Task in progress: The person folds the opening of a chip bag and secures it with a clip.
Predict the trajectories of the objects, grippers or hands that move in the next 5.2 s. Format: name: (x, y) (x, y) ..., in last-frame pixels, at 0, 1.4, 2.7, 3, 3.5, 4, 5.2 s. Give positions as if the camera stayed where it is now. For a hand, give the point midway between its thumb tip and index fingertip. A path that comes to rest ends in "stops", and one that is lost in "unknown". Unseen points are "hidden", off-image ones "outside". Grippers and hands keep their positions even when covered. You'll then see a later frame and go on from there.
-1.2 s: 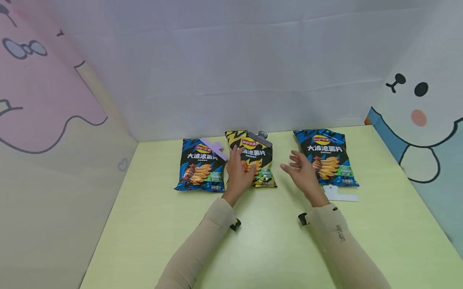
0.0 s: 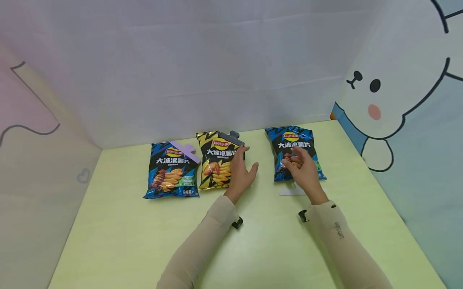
blue Lay's chip bag: (294, 153) (294, 153) (289, 152) (289, 152) (286, 150) (283, 148) (265, 148)
left hand: (252, 155) (271, 150) (279, 159) (280, 160) (274, 158) (271, 157) (251, 158)
right hand: (288, 153) (307, 146) (305, 150) (305, 150) (302, 149) (299, 147) (283, 149)

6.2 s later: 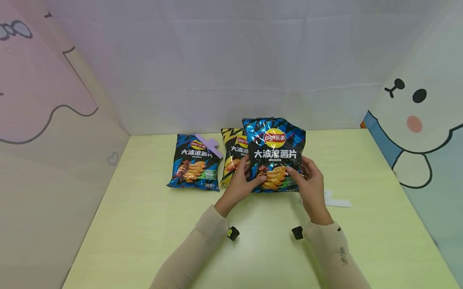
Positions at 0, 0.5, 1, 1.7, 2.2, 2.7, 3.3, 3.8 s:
blue Lay's chip bag: (274, 155) (264, 162) (256, 168) (254, 175) (253, 180) (249, 183) stops
left hand: (257, 164) (246, 171) (240, 176) (238, 182) (237, 187) (233, 189) (217, 163) (249, 153)
right hand: (291, 161) (280, 168) (272, 174) (269, 180) (268, 184) (274, 172) (272, 167) (270, 168)

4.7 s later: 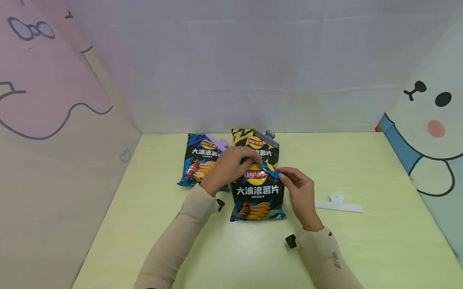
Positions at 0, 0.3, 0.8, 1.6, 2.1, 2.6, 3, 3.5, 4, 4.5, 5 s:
white bag clip: (337, 205) (337, 205) (337, 205) (337, 205) (337, 205) (336, 204) (335, 205) (331, 199) (324, 179) (307, 175) (296, 170)
right hand: (278, 171) (279, 169) (281, 167) (306, 171) (330, 189) (334, 199) (334, 201) (330, 196) (325, 180) (310, 175) (304, 169)

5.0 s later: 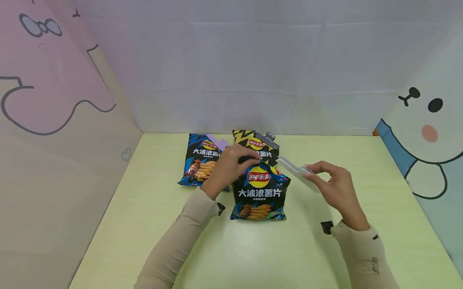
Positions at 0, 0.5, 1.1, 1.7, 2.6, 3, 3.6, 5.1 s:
blue Lay's chip bag: (259, 191) (259, 191) (258, 190) (256, 193) (257, 191) (258, 191) (259, 191) (298, 157)
white bag clip: (300, 173) (282, 172) (273, 170) (270, 169) (270, 165) (270, 166) (273, 166) (322, 134)
left hand: (258, 160) (256, 160) (253, 156) (249, 153) (242, 186) (249, 197) (251, 196) (282, 165)
right hand: (303, 170) (288, 170) (279, 167) (275, 167) (275, 162) (275, 163) (279, 163) (306, 167)

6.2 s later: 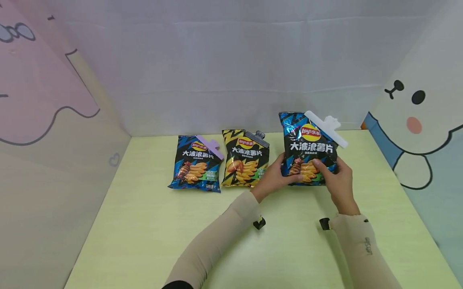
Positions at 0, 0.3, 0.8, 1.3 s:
blue Lay's chip bag: (310, 149) (309, 151) (307, 157) (306, 160)
white bag clip: (328, 128) (325, 131) (320, 137) (318, 142)

